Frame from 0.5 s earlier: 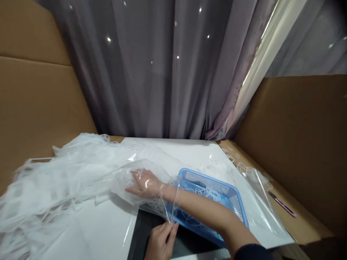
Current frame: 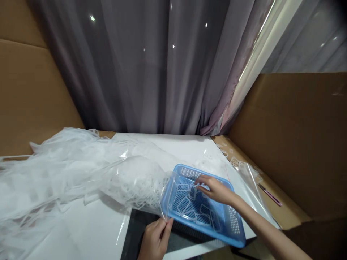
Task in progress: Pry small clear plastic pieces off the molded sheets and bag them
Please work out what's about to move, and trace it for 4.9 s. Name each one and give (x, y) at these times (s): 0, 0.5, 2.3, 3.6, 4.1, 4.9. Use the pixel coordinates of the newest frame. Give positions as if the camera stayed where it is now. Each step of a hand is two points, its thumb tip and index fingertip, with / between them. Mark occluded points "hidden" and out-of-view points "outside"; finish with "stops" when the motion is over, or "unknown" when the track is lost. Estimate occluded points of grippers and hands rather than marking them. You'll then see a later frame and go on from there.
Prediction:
bunch of small clear plastic pieces: (194, 212) (194, 212) (194, 212) (179, 204) (176, 203) (180, 202)
right hand: (198, 188)/(194, 188) (204, 190)/(202, 188) unknown

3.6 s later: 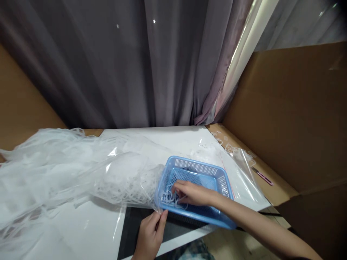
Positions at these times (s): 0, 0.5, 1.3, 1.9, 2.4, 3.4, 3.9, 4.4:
bunch of small clear plastic pieces: (172, 196) (170, 196) (173, 195) (171, 199) (174, 197) (140, 188) hidden hidden
left hand: (165, 214)/(165, 225) (165, 213)/(166, 224) (165, 213)/(166, 222) (165, 213)/(165, 224) (165, 213)/(166, 223) (153, 220)/(158, 227) stops
right hand: (180, 204)/(174, 197) (170, 207)/(164, 195) (172, 199)/(168, 192) (171, 205)/(163, 201) (169, 200)/(168, 196) (147, 194)/(138, 187) (179, 205)/(178, 201) (158, 184)/(155, 184)

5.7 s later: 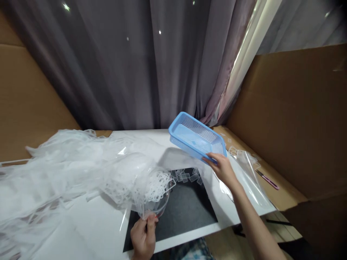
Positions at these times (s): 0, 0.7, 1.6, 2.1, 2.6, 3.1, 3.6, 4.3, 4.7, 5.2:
clear zip bag with red seal: (137, 183) (137, 177) (121, 156) (115, 160) (108, 163) (100, 168) (91, 147) (122, 168) (123, 168) (133, 170)
blue plastic basket: (197, 139) (180, 154) stops
left hand: (151, 216)/(156, 221) (130, 192)/(131, 203) (89, 124)/(93, 138) (71, 128)/(78, 143) (55, 128)/(59, 143) (52, 130)/(55, 145) (1, 94)/outside (81, 134)/(69, 145) (98, 161)/(94, 145) (105, 155)/(108, 157)
right hand: (204, 160)/(204, 159) (169, 180)/(164, 178) (110, 132)/(112, 150) (153, 155)/(151, 153) (151, 153)/(151, 152) (139, 161)/(140, 155) (141, 103)/(152, 100) (156, 127)/(166, 128) (152, 134)/(148, 136) (158, 144)/(173, 146)

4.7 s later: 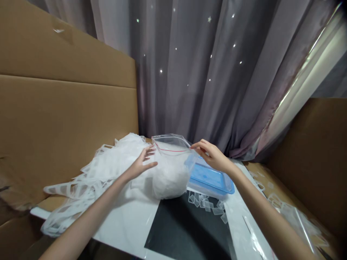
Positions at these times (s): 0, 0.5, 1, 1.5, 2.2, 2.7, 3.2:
clear zip bag with red seal: (171, 169) (175, 174) (177, 174) (182, 177) stops
left hand: (155, 159)/(153, 148) (160, 156)/(158, 159) (167, 178)/(166, 162) (167, 175)/(164, 170) (165, 146)/(163, 147) (160, 142)/(160, 144) (161, 136)/(162, 140)
right hand: (195, 151)/(191, 151) (198, 160)/(209, 165) (194, 157)/(205, 163) (211, 139)/(214, 156) (218, 164)/(224, 166) (218, 161)/(223, 164) (219, 174)/(224, 177)

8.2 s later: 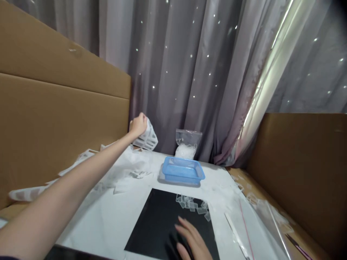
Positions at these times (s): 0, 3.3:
molded clear plastic sheet: (145, 136) (177, 218)
left hand: (146, 119)/(146, 120) (156, 204)/(161, 198)

